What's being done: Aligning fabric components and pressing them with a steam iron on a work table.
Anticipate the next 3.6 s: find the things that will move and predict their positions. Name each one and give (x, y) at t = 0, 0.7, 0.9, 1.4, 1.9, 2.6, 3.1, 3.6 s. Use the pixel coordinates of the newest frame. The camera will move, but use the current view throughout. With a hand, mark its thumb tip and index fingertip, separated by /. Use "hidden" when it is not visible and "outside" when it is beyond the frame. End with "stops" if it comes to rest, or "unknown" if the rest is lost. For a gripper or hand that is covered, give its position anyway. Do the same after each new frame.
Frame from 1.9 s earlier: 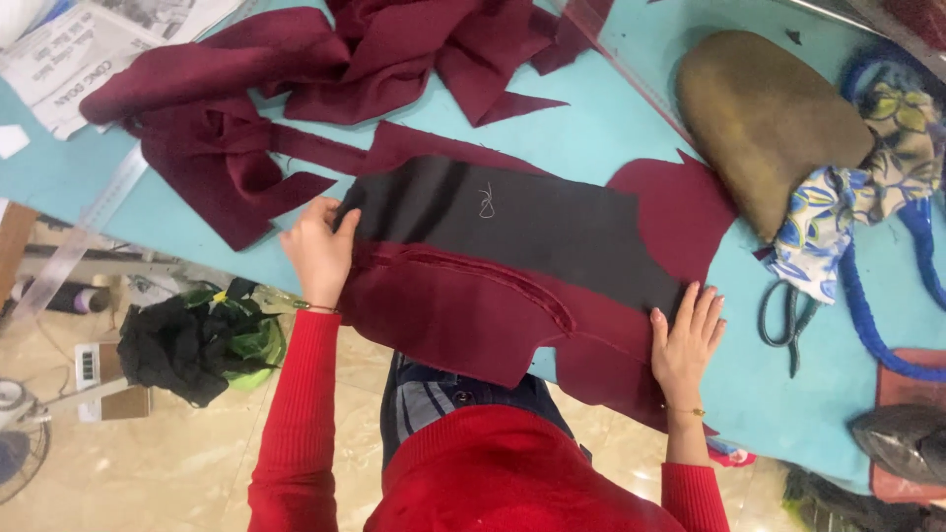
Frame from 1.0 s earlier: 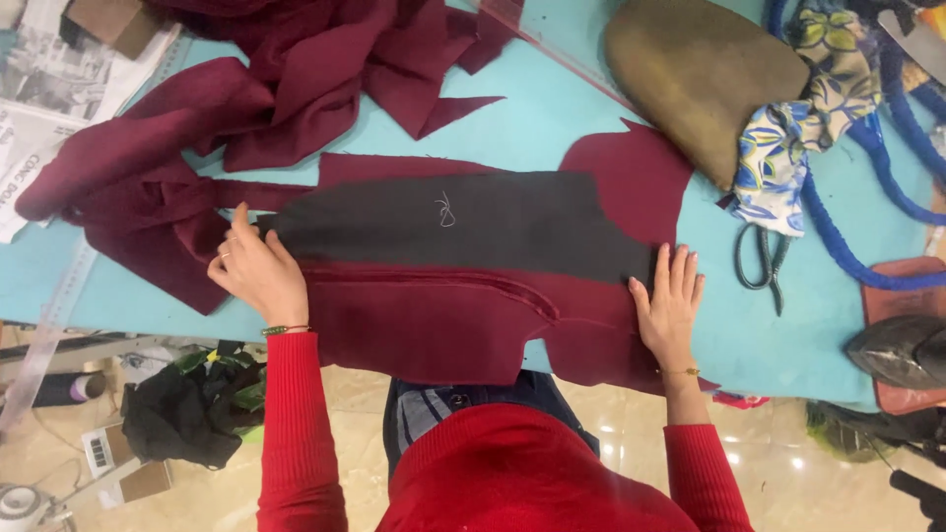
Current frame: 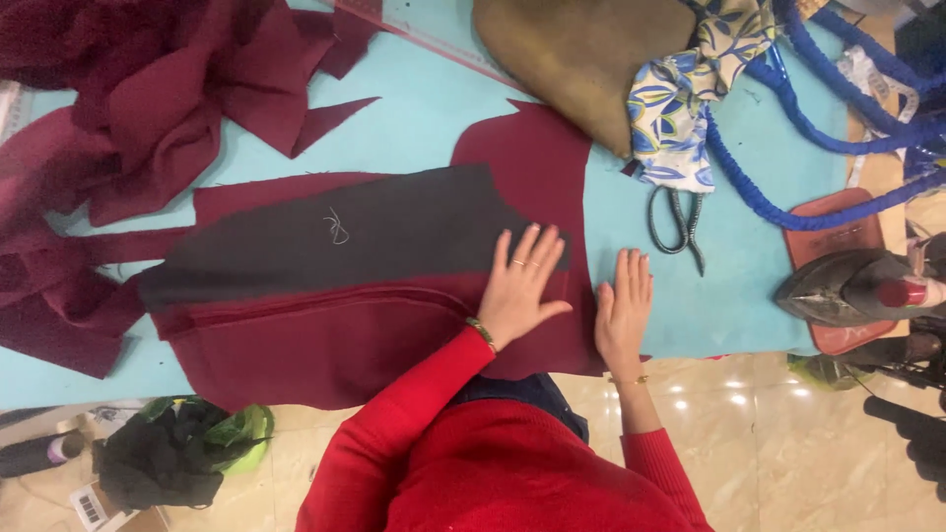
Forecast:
burgundy garment panel with chalk-marked black interfacing: (362, 281) (362, 281) (366, 295) (372, 205) (266, 83) outside outside outside
left hand: (572, 310)/(563, 243) (496, 332)/(485, 292) (490, 321)/(468, 280) (241, 330)/(235, 309) outside outside (246, 61)/outside (312, 248)/(297, 194)
right hand: (604, 285)/(622, 252) (548, 312)/(536, 302) (542, 271)/(533, 265) (477, 48)/(471, 48) outside outside (452, 77)/(465, 30) (543, 230)/(567, 198)

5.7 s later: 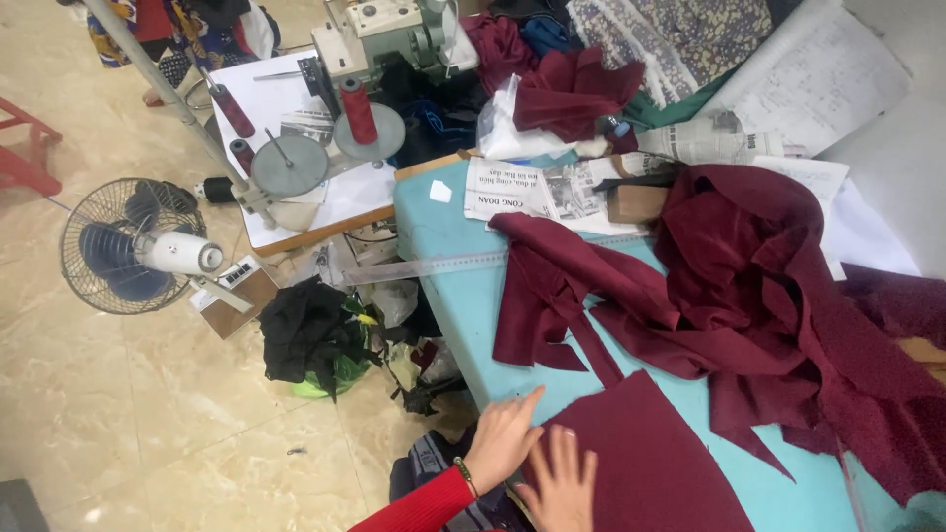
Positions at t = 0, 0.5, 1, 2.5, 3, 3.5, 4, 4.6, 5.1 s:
black interfacing piece: hidden hidden hidden (697, 113) (658, 371) (723, 480) outside outside outside
black interfacing piece: hidden hidden hidden (697, 113) (658, 371) (723, 480) outside outside outside
left hand: (540, 428)/(542, 387) (601, 465)/(613, 428) (590, 425)/(595, 392) (671, 70)/(665, 77) (690, 484)/(674, 483) outside (648, 464)/(640, 469) (637, 437)/(632, 430) (649, 447)/(637, 422)

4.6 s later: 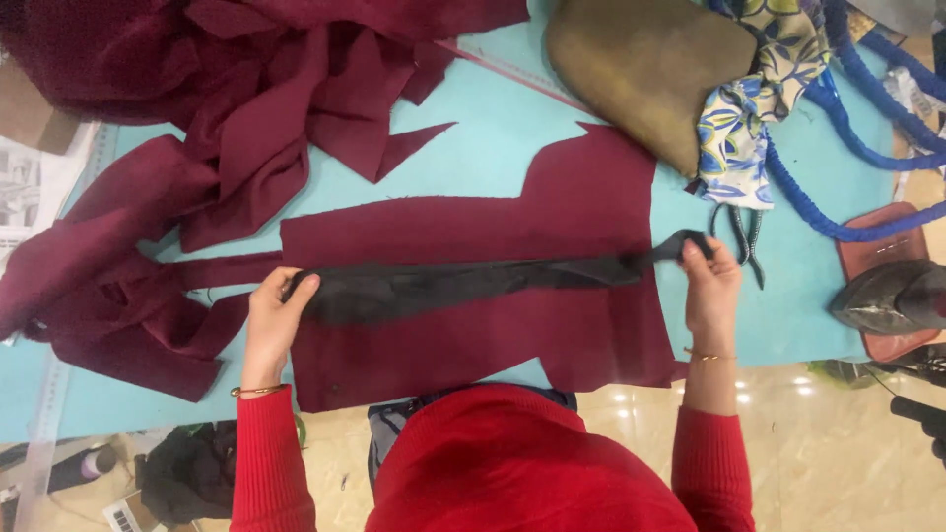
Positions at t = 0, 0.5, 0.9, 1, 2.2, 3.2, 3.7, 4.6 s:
black interfacing piece: (488, 281) (475, 268) (474, 267) (473, 265) (479, 267) (479, 250) stops
black interfacing piece: (488, 281) (475, 268) (474, 267) (473, 265) (479, 267) (479, 250) stops
olive-brown tailor's ham: (643, 66) (648, 64) (654, 34) (666, 20) (661, 41) stops
bunch of burgundy fabric scraps: (111, 273) (111, 273) (111, 273) (111, 273) (111, 273) (111, 273) (111, 273) (78, 289)
left hand: (316, 279)/(312, 276) (326, 275)/(306, 267) (318, 282)/(300, 262) (305, 278)/(292, 259) (311, 275)/(295, 278) (392, 292)/(376, 272) (381, 298)/(358, 277) (143, 271)/(119, 265)
right hand: (688, 245)/(692, 239) (658, 160)/(693, 129) (658, 124)/(699, 90) (662, 113)/(705, 76) (643, 186)/(647, 165) (669, 139)/(673, 142) (656, 165)/(663, 156) (566, 262)/(565, 248)

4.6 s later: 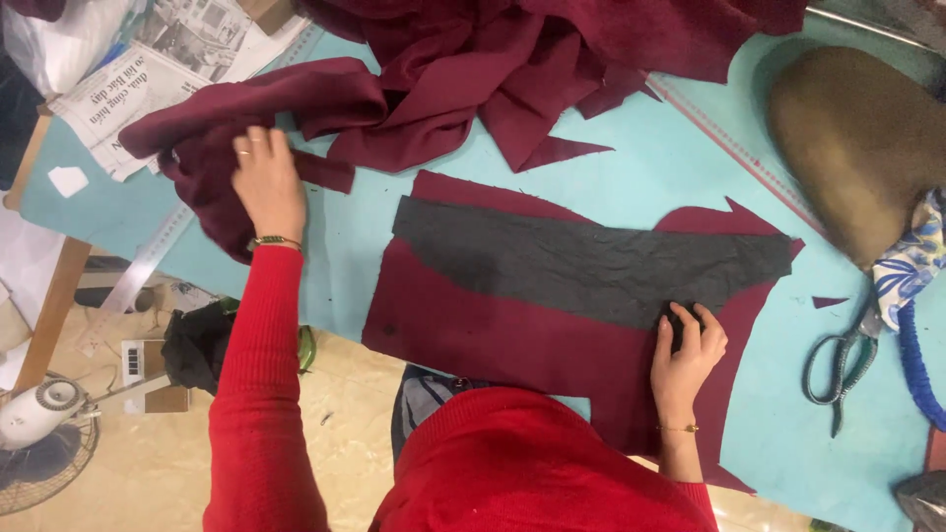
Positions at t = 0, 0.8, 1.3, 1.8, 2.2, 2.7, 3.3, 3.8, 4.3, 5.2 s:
black interfacing piece: (584, 266) (585, 259) (588, 261) (593, 263) (591, 263) (593, 258) (583, 254) (595, 256) stops
black interfacing piece: (584, 266) (585, 259) (588, 261) (593, 263) (591, 263) (593, 258) (583, 254) (595, 256) stops
left hand: (294, 157)/(281, 143) (424, 202)/(414, 199) (419, 202)/(414, 191) (548, 295)/(557, 250) (549, 295)/(552, 248) (548, 291)/(552, 245) (541, 299)/(556, 293) (552, 302)/(559, 295) (563, 308)/(563, 294) (578, 294)/(568, 295)
right hand: (667, 319)/(674, 306) (658, 324)/(673, 311) (753, 301)/(763, 290) (793, 263)/(804, 256) (778, 264)/(808, 250) (655, 295)/(692, 268) (709, 328)/(712, 326) (705, 328)/(709, 337) (709, 325)/(712, 338) (610, 308)/(615, 308)

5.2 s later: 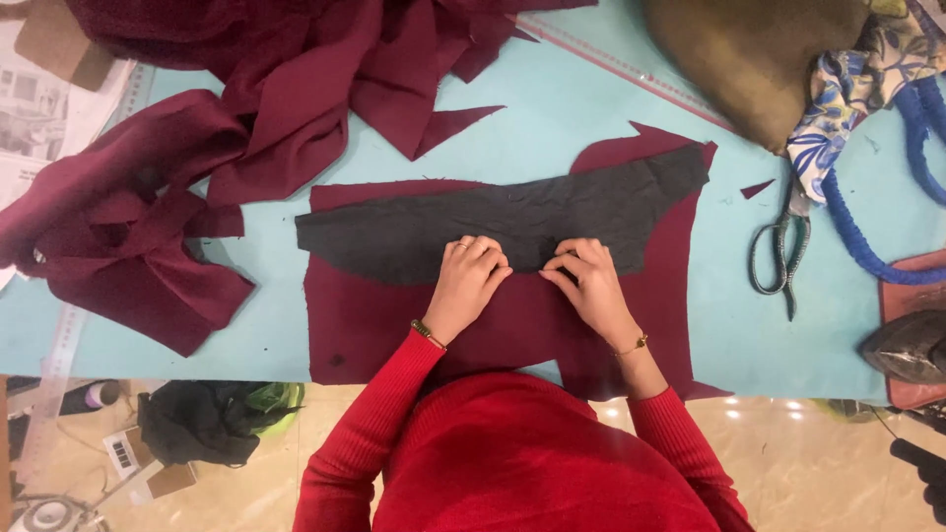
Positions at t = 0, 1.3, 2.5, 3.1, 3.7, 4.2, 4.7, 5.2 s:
black interfacing piece: (510, 222) (525, 288) (515, 242) (457, 241) (555, 216) (453, 138) (241, 79) (540, 272)
black interfacing piece: (510, 222) (527, 288) (515, 243) (457, 242) (585, 230) (551, 319) (915, 174) (918, 33)
left hand: (510, 270)/(500, 274) (509, 293)/(507, 277) (421, 223)/(415, 220) (580, 236)/(587, 233) (562, 179)/(569, 181) (391, 58)/(398, 67) (239, 96)/(255, 94) (487, 237)/(494, 248)
right hand: (544, 275)/(549, 273) (601, 276)/(603, 267) (635, 220)/(637, 217) (591, 241)/(595, 238) (594, 272)/(604, 274) (612, 367)/(617, 372) outside (709, 92)/(682, 59)

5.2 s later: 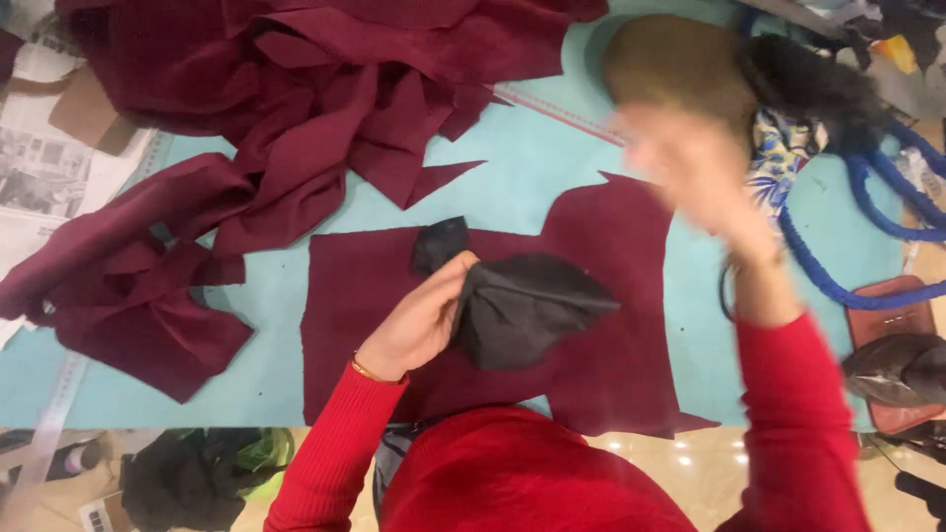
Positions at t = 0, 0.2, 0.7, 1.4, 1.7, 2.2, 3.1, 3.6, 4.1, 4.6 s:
black interfacing piece: (517, 303) (525, 313) (526, 311) (505, 281) (510, 282) (499, 294) (491, 280) stops
left hand: (468, 274)/(475, 283) (485, 282)/(498, 281) (423, 338)/(444, 311) (359, 333)/(361, 311) (335, 315)/(338, 309) (285, 301)/(289, 323) (317, 279)/(309, 278) (303, 282)/(281, 262) (290, 279)/(284, 275) (310, 273)/(299, 275)
right hand: (645, 145)/(623, 120) (587, 318)/(534, 240) (669, 291)/(684, 296) (644, 257)/(660, 244) (664, 248)/(674, 249) (758, 249)/(769, 231) (656, 213)/(672, 193) (721, 212)/(718, 200) (574, 297)/(576, 282) (559, 313)/(560, 301)

